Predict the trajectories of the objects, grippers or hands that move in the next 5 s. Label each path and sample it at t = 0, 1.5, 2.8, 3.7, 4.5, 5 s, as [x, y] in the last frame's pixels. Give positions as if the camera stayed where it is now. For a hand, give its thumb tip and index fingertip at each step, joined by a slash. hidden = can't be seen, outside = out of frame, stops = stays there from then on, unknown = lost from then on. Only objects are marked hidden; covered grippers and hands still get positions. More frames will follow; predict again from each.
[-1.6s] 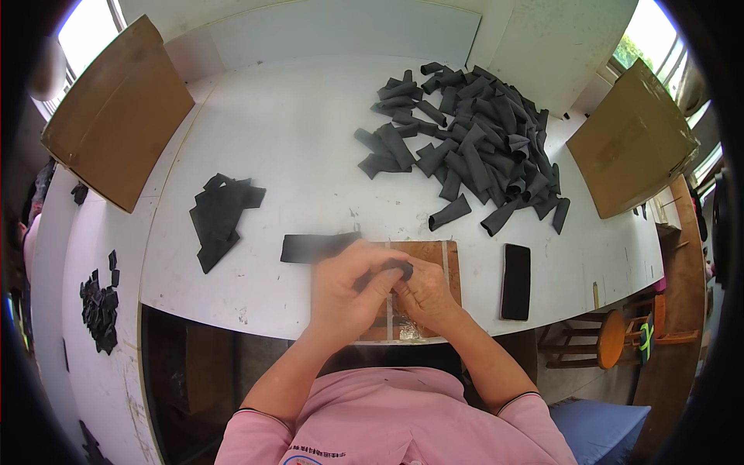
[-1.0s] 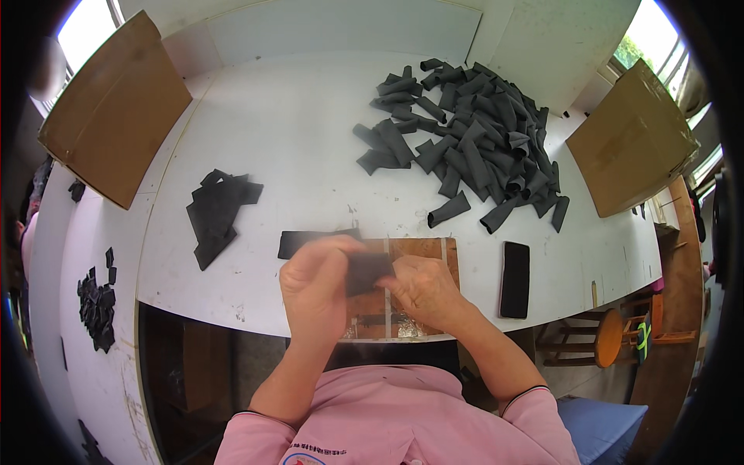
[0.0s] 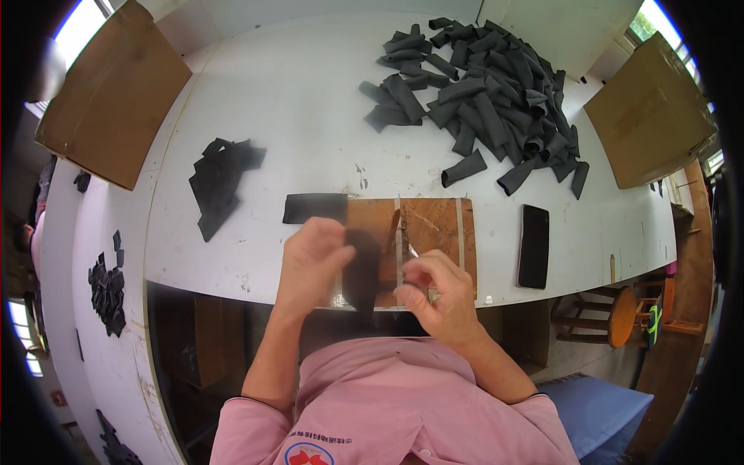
dark gray fabric sleeve: [360, 270] [386, 288] [369, 265] [367, 253] [379, 277] [390, 340]
left hand: [350, 254]/[345, 238] [371, 286]/[371, 284] [365, 289]/[364, 280] [340, 274]/[334, 255] [370, 281]/[365, 267] [358, 336]/[422, 245]
right hand: [398, 287]/[410, 270] [402, 298]/[405, 283] [378, 288]/[383, 273] [372, 280]/[370, 290] [387, 280]/[395, 277] [415, 272]/[422, 275]

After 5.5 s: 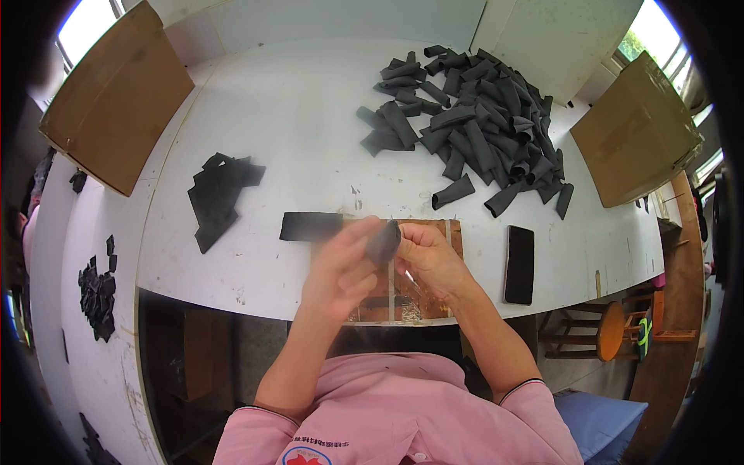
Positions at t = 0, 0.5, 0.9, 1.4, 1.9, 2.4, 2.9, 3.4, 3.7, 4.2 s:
dark gray fabric sleeve: [384, 242] [365, 231] [420, 246] [405, 242] [381, 240] [409, 238] [448, 71] hidden hidden hidden
dark gray fabric sleeve: [312, 227] [312, 227] [312, 227] [312, 227] [312, 227] [312, 227] [323, 222] [372, 271] [375, 305] [393, 316]
left hand: [355, 238]/[372, 217] [359, 237]/[356, 234] [428, 261]/[426, 249] [396, 234]/[399, 216] [349, 223]/[362, 218] [336, 217]/[346, 221] [316, 223]/[308, 224] [355, 279]/[357, 279] [367, 290]/[367, 284] [341, 270]/[371, 279]
right hand: [390, 236]/[390, 254] [378, 268]/[394, 242] [394, 257]/[396, 249] [386, 259]/[395, 254] [381, 262]/[400, 259] [395, 273]/[411, 279] [447, 125]/[435, 144] [371, 283]/[378, 274] [383, 297]/[381, 293] [404, 304]/[402, 298]

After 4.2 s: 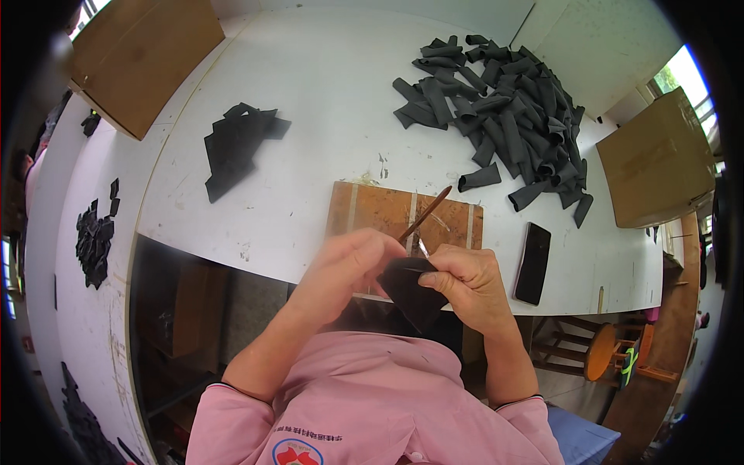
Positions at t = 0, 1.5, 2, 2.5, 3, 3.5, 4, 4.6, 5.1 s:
dark gray fabric sleeve: [413, 291] [411, 256] [425, 262] [413, 266] [462, 253] [420, 178] [451, 229] [436, 208] [417, 208]
left hand: [368, 233]/[395, 248] [391, 266]/[388, 238] [405, 297]/[415, 253] [397, 271]/[393, 247] [421, 243]/[487, 206] [391, 176]/[417, 153] [423, 225]/[426, 191] [427, 212]/[432, 198] [435, 222]/[440, 212]
right hand: [425, 280]/[424, 274] [411, 278]/[404, 279] [442, 276]/[439, 278] [425, 261]/[425, 266] [482, 202]/[471, 224] [439, 169]/[431, 191] [438, 200]/[429, 220] [435, 200]/[437, 197] [419, 236]/[421, 220]

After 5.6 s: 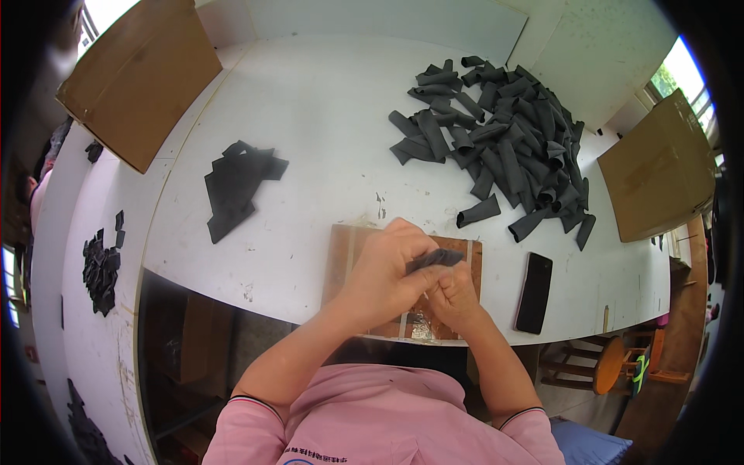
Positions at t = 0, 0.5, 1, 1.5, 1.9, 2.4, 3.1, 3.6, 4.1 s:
dark gray fabric sleeve: [435, 259] [438, 260] [440, 258] [424, 257] [418, 255] [504, 98] hidden hidden hidden
left hand: [436, 271]/[438, 260] [438, 265]/[440, 258] [414, 249]/[423, 235] [415, 251]/[422, 237] [405, 243]/[409, 230] [303, 298]/[310, 294] unknown
right hand: [420, 278]/[412, 266] [415, 281]/[410, 270] [422, 273]/[421, 268] [411, 278]/[417, 273] [411, 279]/[420, 273] [469, 222]/[469, 228] [459, 277]/[465, 272] [453, 278]/[457, 276] [460, 283]/[464, 280]

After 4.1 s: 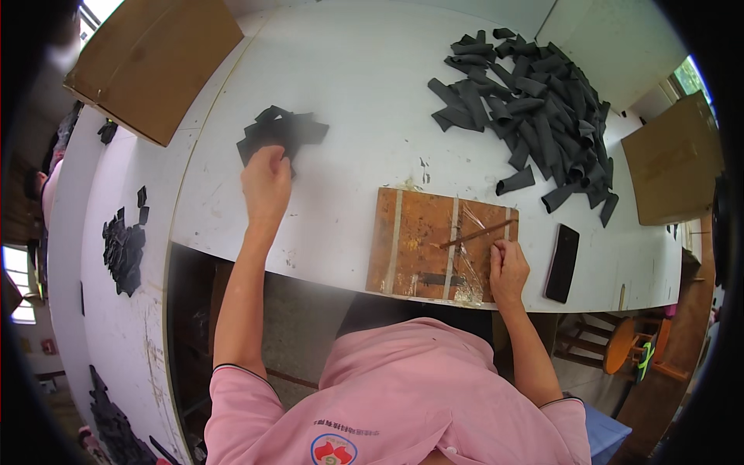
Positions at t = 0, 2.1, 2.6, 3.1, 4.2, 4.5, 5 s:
stack of flat black fabric pieces: [277, 137] [351, 181] [364, 197] [374, 202] stops
dark gray fabric sleeve: hidden hidden [379, 127] [387, 133] [387, 166] stops
dark gray fabric sleeve: hidden hidden hidden hidden [375, 277] [319, 301] [434, 317]
left hand: [286, 162]/[280, 153] [318, 153]/[308, 153] [405, 232]/[401, 223] [390, 131]/[378, 124] [350, 275]/[349, 267] [312, 317]/[304, 315] [416, 312]/[414, 310]
right hand: [496, 250]/[499, 247] [497, 252]/[498, 250] [497, 252]/[498, 249] [495, 254]/[498, 252] [496, 248]/[498, 246] [494, 254]/[497, 253] [426, 334]/[440, 307]

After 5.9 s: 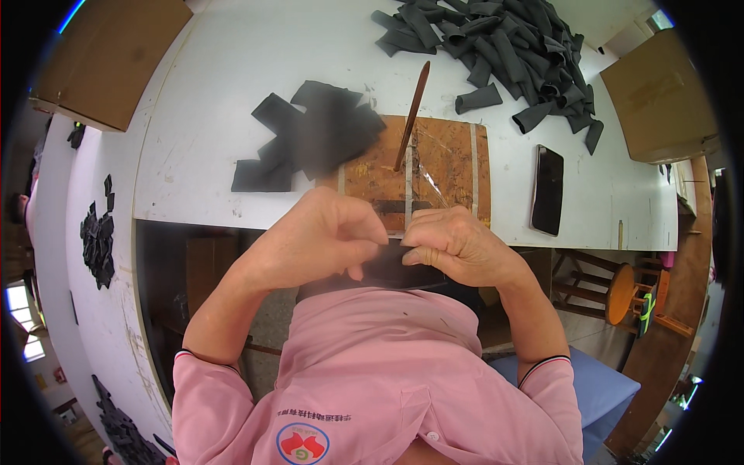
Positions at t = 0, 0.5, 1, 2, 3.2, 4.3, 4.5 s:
dark gray fabric sleeve: [393, 263] [404, 204] [375, 194] [393, 229] [407, 175] [398, 123] [418, 116]
left hand: [378, 253]/[382, 246] [384, 238]/[379, 232] [376, 221]/[367, 203] [398, 232]/[395, 201] [391, 171]/[383, 164] [379, 123]/[369, 96] [394, 112]/[401, 90]
right hand: [406, 259]/[413, 253] [383, 255]/[396, 227] [407, 221]/[408, 210] [412, 217]/[414, 217] [427, 162]/[437, 166] [416, 116]/[415, 135] [426, 113]/[427, 118]

